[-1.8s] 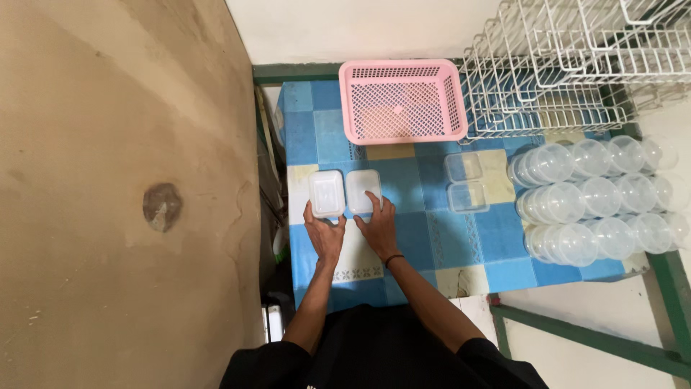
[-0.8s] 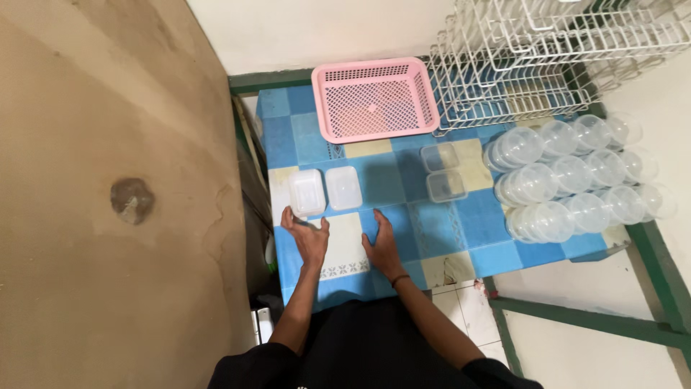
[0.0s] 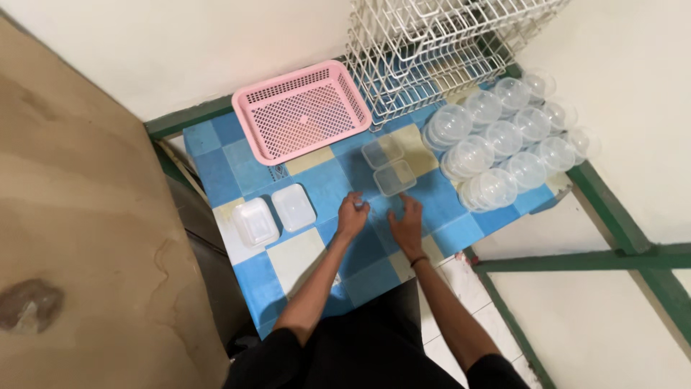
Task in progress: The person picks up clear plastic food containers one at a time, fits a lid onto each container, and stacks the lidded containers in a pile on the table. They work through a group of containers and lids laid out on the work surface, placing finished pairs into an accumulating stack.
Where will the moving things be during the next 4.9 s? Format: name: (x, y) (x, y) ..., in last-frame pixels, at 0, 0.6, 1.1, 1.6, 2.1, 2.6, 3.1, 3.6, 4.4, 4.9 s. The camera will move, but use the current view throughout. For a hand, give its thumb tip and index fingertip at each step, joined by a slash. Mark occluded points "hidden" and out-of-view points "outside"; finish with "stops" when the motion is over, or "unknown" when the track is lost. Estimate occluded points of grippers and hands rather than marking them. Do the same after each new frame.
clear rectangular plastic container: (394, 178) (394, 192) (380, 209) (362, 209) (364, 205) (362, 213) (361, 215) (361, 214) (357, 210) (364, 224)
clear rectangular plastic lid: (395, 177) (395, 190) (382, 205) (363, 203) (369, 203) (364, 210) (364, 212) (365, 211) (360, 206) (370, 216)
left hand: (367, 201)/(360, 189) (378, 188)/(376, 177) (357, 197)/(375, 193) (338, 195)/(361, 193) (340, 192)/(368, 189) (340, 192)/(367, 195) (340, 193)/(369, 199) (340, 197)/(362, 195) (342, 195)/(352, 184) (351, 202)/(357, 192)
right hand: (391, 212)/(403, 194) (383, 209)/(402, 188) (368, 229)/(387, 211) (369, 238)/(381, 216) (366, 234)/(371, 224) (360, 241)/(364, 234) (366, 239)/(368, 229) (379, 238)/(380, 231) (372, 237)/(369, 230) (391, 227)/(389, 223)

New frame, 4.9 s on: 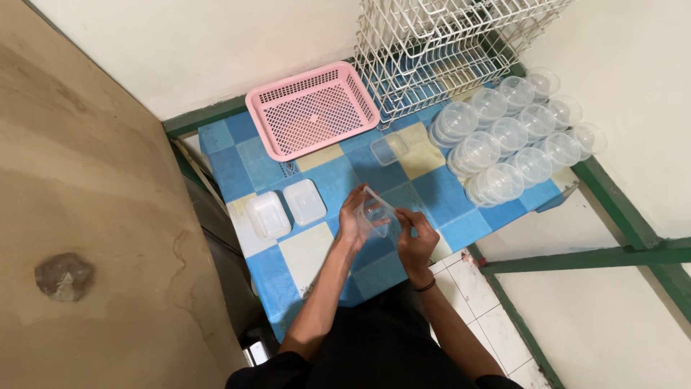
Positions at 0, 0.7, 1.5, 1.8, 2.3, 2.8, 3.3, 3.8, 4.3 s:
clear rectangular plastic container: (374, 214) (371, 204) (369, 204) (369, 205) (371, 199) (373, 197) (375, 198) (368, 199) (367, 202)
clear rectangular plastic lid: (380, 206) (377, 200) (372, 199) (375, 200) (384, 192) (382, 193) (382, 195) (374, 195) (373, 197)
left hand: (362, 192)/(368, 183) (337, 187)/(372, 183) (344, 181)/(376, 183) (347, 182)/(376, 184) (350, 186)/(371, 176) (361, 186)/(378, 180) (366, 187)/(377, 179) (348, 180)/(377, 182) (346, 177)/(374, 180)
right hand: (400, 214)/(398, 210) (392, 220)/(393, 207) (389, 222)/(392, 216) (397, 218)/(398, 216) (389, 219)/(396, 215) (386, 222)/(392, 215) (390, 224)/(393, 219) stops

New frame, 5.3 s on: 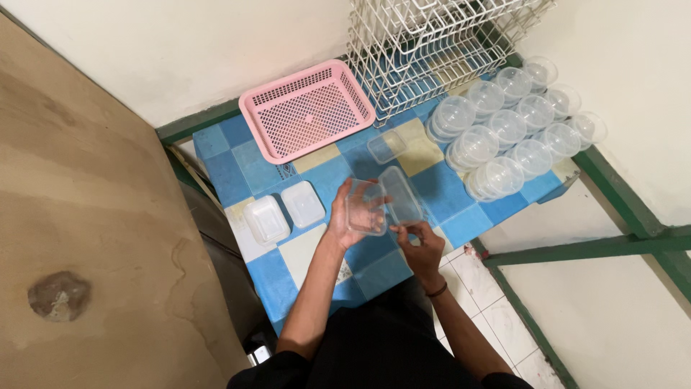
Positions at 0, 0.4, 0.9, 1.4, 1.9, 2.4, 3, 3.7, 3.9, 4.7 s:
clear rectangular plastic container: (366, 207) (371, 216) (348, 232) (330, 237) (270, 230) (248, 230) (245, 228) (247, 229) (244, 225) (253, 211)
clear rectangular plastic lid: (401, 196) (414, 191) (399, 211) (353, 208) (297, 195) (289, 196) stops
left hand: (349, 178)/(377, 180) (358, 186)/(387, 189) (333, 207)/(368, 205) (314, 216)/(340, 209) (237, 218)/(267, 191) (208, 224)/(241, 195) (206, 223)/(239, 194) (208, 224)/(239, 194) (211, 219)/(234, 201) (234, 212)/(233, 197)
right hand: (398, 227)/(401, 223) (419, 218)/(421, 217) (423, 206)/(420, 194) (364, 212)/(370, 194) (312, 196)/(315, 177) (303, 197)/(307, 183) (292, 205)/(291, 181) (291, 223)/(287, 184) (289, 220)/(293, 176) (268, 209)/(265, 192)

